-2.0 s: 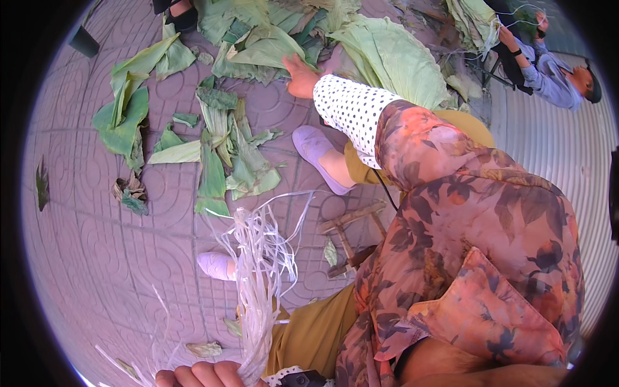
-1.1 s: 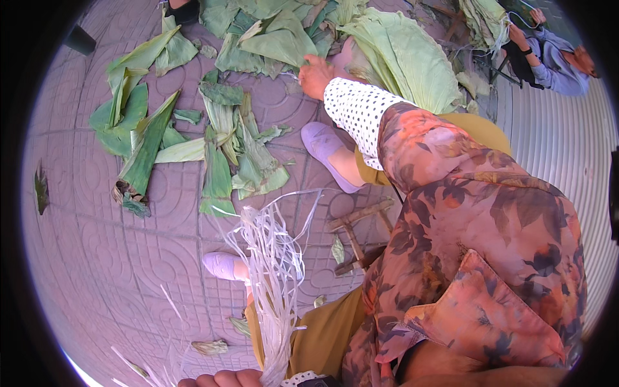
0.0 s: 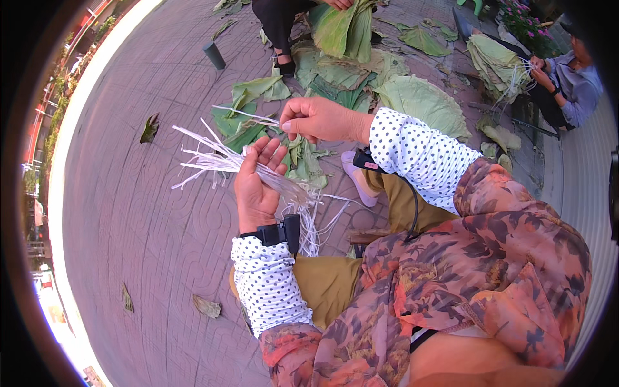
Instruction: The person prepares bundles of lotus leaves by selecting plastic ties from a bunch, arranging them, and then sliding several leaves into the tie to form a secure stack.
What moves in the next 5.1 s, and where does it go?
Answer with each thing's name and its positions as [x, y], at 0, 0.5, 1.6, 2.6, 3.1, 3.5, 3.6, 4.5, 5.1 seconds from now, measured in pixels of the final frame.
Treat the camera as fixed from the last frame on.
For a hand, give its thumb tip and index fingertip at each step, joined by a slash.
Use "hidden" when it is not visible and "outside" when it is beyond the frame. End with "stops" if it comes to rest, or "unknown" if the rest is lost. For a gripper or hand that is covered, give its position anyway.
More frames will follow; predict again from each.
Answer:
bunch of white plastic ties: [280, 184] [240, 180] [273, 148] [373, 151] [389, 167] [302, 107] [288, 104] [272, 103] [270, 112]
single white plastic tie: [261, 119] [252, 172] [264, 88] hidden hidden hidden hidden hidden hidden
left hand: [249, 148]/[265, 141] [198, 165]/[205, 150] [266, 128]/[281, 124] [318, 84]/[328, 86] [326, 100]/[326, 98] [310, 122]/[314, 113] [306, 117]/[308, 106] [289, 101]/[298, 98] [289, 106]/[295, 100]
right hand: [286, 129]/[287, 130] [295, 169]/[293, 164] [283, 110]/[283, 110] [313, 96]/[303, 88] [327, 93]/[320, 87] [315, 102]/[313, 96] [306, 110]/[301, 104] [293, 119]/[289, 111] [293, 121]/[290, 111]

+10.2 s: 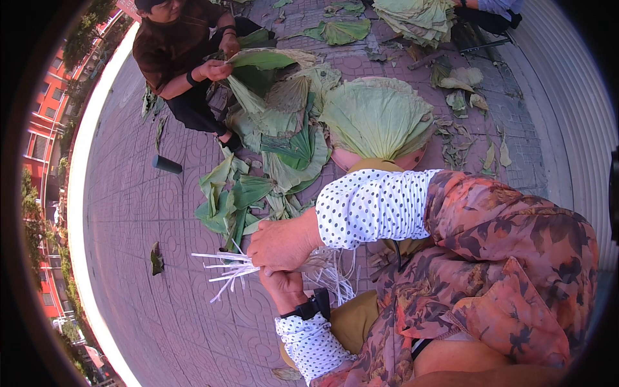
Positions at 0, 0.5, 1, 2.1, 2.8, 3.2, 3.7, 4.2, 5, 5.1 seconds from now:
bunch of white plastic ties: [251, 264] [252, 265] [254, 271] [263, 308] [275, 273] [271, 312] [279, 306] [258, 291] [256, 276] [257, 274]
left hand: [262, 249]/[265, 238] [262, 250]/[265, 239] [261, 253]/[265, 242] [223, 324]/[232, 304] [289, 280]/[297, 273] [238, 305]/[248, 307] [230, 315]/[239, 316] [214, 355]/[223, 355] [221, 361]/[226, 363] [222, 361]/[227, 364]
right hand: [272, 274]/[270, 265] [273, 275]/[270, 264] [274, 279]/[270, 269] [267, 310]/[273, 313] [237, 236]/[238, 245] [241, 274]/[245, 264] [295, 318]/[284, 306] [283, 240]/[281, 230] [286, 194]/[280, 187] [288, 186]/[282, 179]

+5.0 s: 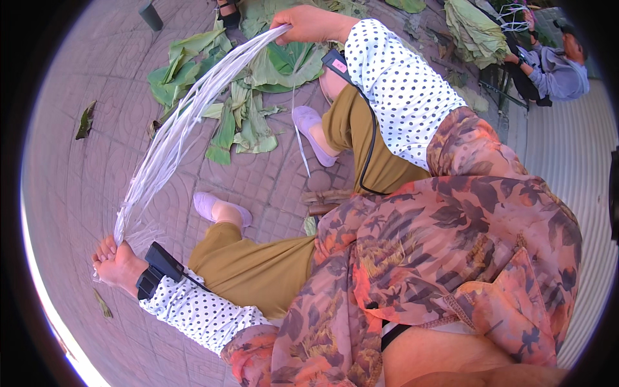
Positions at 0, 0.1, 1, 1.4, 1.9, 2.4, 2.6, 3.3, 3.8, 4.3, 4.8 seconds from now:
bunch of white plastic ties: [179, 126] [182, 123] [199, 215] [187, 228] [186, 224] [225, 175] [235, 169] [192, 190] [188, 204] [185, 207] [185, 208]
left hand: [94, 251]/[98, 256] [96, 254]/[99, 258] [140, 261]/[140, 264] [120, 246]/[128, 258] [119, 240]/[127, 251] [116, 216]/[124, 229] [113, 211]/[122, 227] [113, 219]/[120, 229] [115, 229]/[123, 240] [112, 238]/[118, 244] [113, 234]/[119, 240]
right hand: [277, 42]/[273, 34] [287, 34]/[282, 27] [404, 10]/[400, 19] [444, 12]/[429, 12] [439, 41]/[427, 43] [426, 42]/[417, 44] [435, 37]/[428, 39] [264, 120]/[243, 107] [227, 174]/[216, 173] [217, 185]/[208, 182] [199, 191]/[191, 195]

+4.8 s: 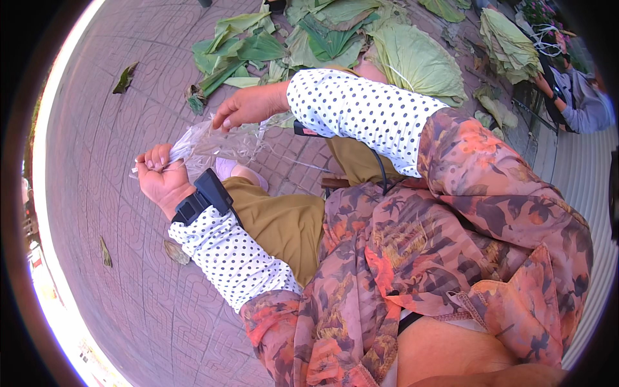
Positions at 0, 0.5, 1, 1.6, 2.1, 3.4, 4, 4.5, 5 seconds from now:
bunch of white plastic ties: [208, 142] [211, 145] [209, 149] [199, 170] [211, 156] [187, 188] [178, 200] [181, 192] [189, 173]
single white plastic tie: hidden hidden hidden hidden hidden [249, 100] [229, 126] [220, 104] [301, 64]
left hand: [138, 156]/[142, 160] [136, 158]/[141, 161] [133, 170]/[137, 178] [131, 211]/[137, 222] [142, 195]/[148, 206] [130, 211]/[133, 218] [128, 222]/[130, 224] [128, 213]/[129, 217] [130, 196]/[134, 202]
right hand: [224, 127]/[216, 131] [230, 131]/[234, 133] [243, 102]/[254, 110] [303, 57]/[299, 57] [340, 29]/[335, 23] [294, 78]/[292, 72] [293, 74]/[302, 86] [311, 21]/[314, 45] [458, 8]/[447, 16]

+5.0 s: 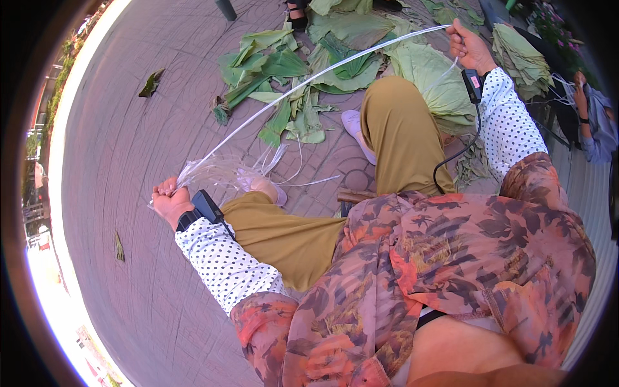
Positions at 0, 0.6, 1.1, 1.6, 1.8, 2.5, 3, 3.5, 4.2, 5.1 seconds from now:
bunch of white plastic ties: [215, 172] [242, 140] [256, 118] [252, 128] [248, 132] [286, 113] [276, 89] [276, 74] [292, 64] [308, 80]
single white plastic tie: [324, 73] [488, 40] [555, 137] [481, 129] [452, 129] [432, 70] [304, 56] hidden hidden hidden
left hand: [154, 187]/[158, 192] [186, 134]/[184, 135] [197, 94]/[192, 104] [190, 113]/[191, 122] [188, 117]/[190, 126] [228, 72]/[238, 75] [235, 69]/[248, 65] [231, 60]/[244, 57] [234, 61]/[258, 56] [293, 73]/[277, 52]

